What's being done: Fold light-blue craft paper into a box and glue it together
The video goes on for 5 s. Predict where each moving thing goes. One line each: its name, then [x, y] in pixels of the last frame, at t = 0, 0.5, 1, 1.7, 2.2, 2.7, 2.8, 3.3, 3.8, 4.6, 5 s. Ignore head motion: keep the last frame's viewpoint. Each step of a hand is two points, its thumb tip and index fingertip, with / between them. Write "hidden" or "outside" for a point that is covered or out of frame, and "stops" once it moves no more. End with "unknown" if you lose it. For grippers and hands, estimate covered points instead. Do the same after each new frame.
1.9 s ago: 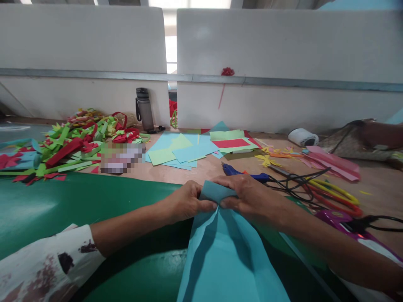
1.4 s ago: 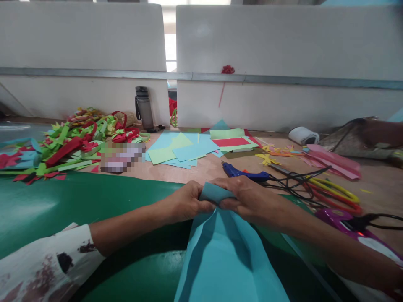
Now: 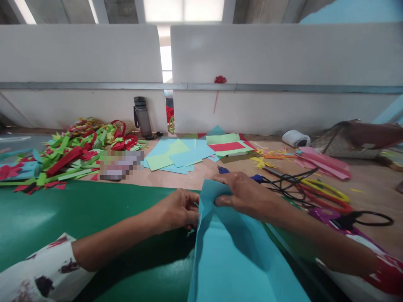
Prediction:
large light-blue folded paper: [234, 253] [232, 262] [235, 262] [241, 261] [237, 271] [237, 273] [237, 273] [239, 277] [232, 276] [218, 277] [218, 276]
left hand: [211, 225]/[209, 219] [213, 220]/[210, 219] [201, 214]/[198, 219] [197, 202]/[194, 209] [190, 230]/[190, 240] [197, 244]/[192, 249] [198, 246]/[190, 254] [192, 248]/[194, 252] [194, 212]/[197, 235] [193, 230]/[190, 229] [186, 226]/[188, 226]
right hand: [221, 202]/[218, 202] [215, 205]/[208, 205] [218, 210]/[211, 210] [214, 209]/[207, 207] [209, 218]/[207, 203] [208, 223]/[203, 201] [209, 223]/[202, 200] [208, 227]/[200, 200] [210, 229]/[197, 199] [212, 227]/[200, 205] [209, 229]/[200, 204]

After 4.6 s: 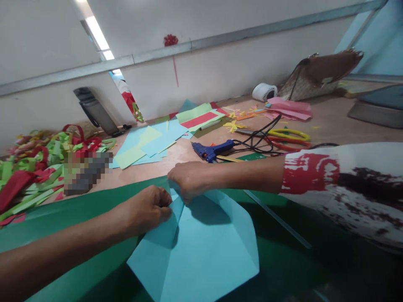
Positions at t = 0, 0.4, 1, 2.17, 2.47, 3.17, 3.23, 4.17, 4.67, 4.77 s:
large light-blue folded paper: [198, 246] [199, 244] [203, 238] [212, 236] [212, 237] [220, 237] [220, 237] [212, 234] [208, 236] [207, 235]
left hand: [167, 214]/[163, 214] [160, 213]/[163, 212] [169, 202]/[176, 208] unknown
right hand: [188, 203]/[176, 186] [185, 206]/[176, 186] [184, 196]/[174, 181] [189, 184]/[185, 183] [187, 184]/[185, 185] [188, 184]/[185, 184] [188, 185]/[185, 184] [189, 187]/[183, 187] [190, 206]/[165, 180] [187, 199]/[165, 183]

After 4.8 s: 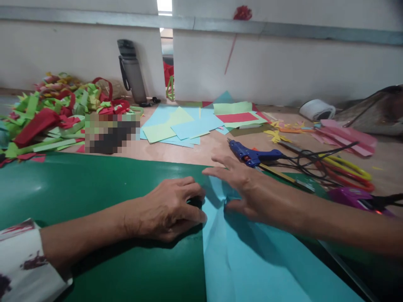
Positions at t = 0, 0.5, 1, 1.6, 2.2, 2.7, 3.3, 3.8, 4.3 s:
large light-blue folded paper: [258, 256] [257, 261] [261, 265] [271, 272] [272, 266] [263, 251] [260, 257] [261, 260] [256, 272]
left hand: [198, 219]/[205, 224] [196, 233]/[195, 229] [190, 237]/[185, 237] [185, 232]/[183, 239] [192, 223]/[209, 227] [198, 227]/[210, 223] [194, 209]/[211, 207] [194, 200]/[210, 204] [191, 211]/[187, 214]
right hand: [226, 202]/[205, 176] [227, 212]/[220, 221] [220, 212]/[225, 215] [215, 219]/[216, 213] [216, 208]/[208, 204] [228, 179]/[218, 168] [227, 199]/[228, 189] [231, 195]/[225, 195] [245, 215]/[239, 220]

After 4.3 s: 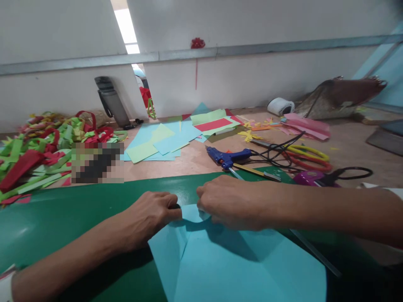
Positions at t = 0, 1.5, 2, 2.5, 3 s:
large light-blue folded paper: [233, 264] [235, 272] [231, 257] [229, 253] [227, 250]
left hand: [175, 221]/[172, 224] [180, 227]/[176, 236] [174, 242]/[177, 240] [170, 242]/[174, 242] [171, 243]/[172, 243]
right hand: [218, 213]/[215, 219] [203, 217]/[202, 226] [203, 214]/[201, 224] [201, 211]/[199, 226] [198, 209]/[197, 222]

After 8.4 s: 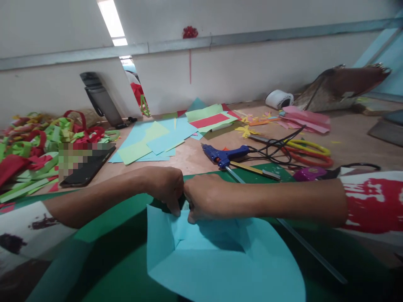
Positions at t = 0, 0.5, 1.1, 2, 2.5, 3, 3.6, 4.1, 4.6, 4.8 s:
large light-blue folded paper: [220, 258] [225, 255] [222, 252] [199, 249] [197, 245] [207, 248] [216, 251] [219, 251] [213, 256] [215, 257]
left hand: [177, 214]/[171, 205] [186, 218]/[180, 209] [188, 218]/[173, 207] [199, 207]/[195, 212] [200, 202]/[197, 210] [203, 202]/[196, 211] [211, 200]/[194, 211] [207, 205]/[207, 216] [200, 211]/[200, 217] [192, 213]/[190, 219]
right hand: [193, 224]/[191, 210] [192, 222]/[196, 210] [211, 205]/[224, 207] [230, 225]/[223, 212] [222, 204]/[223, 210] [231, 203]/[232, 212] [230, 205]/[236, 208] [235, 209]/[236, 211] [227, 210]/[236, 215] [233, 211]/[242, 216]

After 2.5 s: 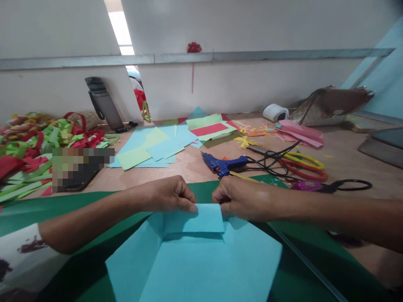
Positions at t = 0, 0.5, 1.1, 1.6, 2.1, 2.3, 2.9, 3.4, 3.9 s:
large light-blue folded paper: [195, 258] [206, 263] [215, 266] [218, 266] [212, 272] [215, 273] [217, 275] [204, 266] [210, 242]
left hand: [200, 213]/[196, 221] [202, 213]/[195, 222] [211, 211]/[193, 221] [206, 216]/[206, 227] [199, 222]/[199, 228] [191, 224]/[189, 230] [187, 230]/[183, 232] [183, 226]/[180, 227] [180, 228]/[177, 209]
right hand: [221, 215]/[222, 222] [230, 215]/[232, 224] [230, 216]/[236, 220] [235, 221]/[236, 223] [227, 222]/[236, 227] [233, 223]/[242, 229] [238, 227]/[249, 232] [233, 226]/[236, 231] [222, 224]/[202, 214]

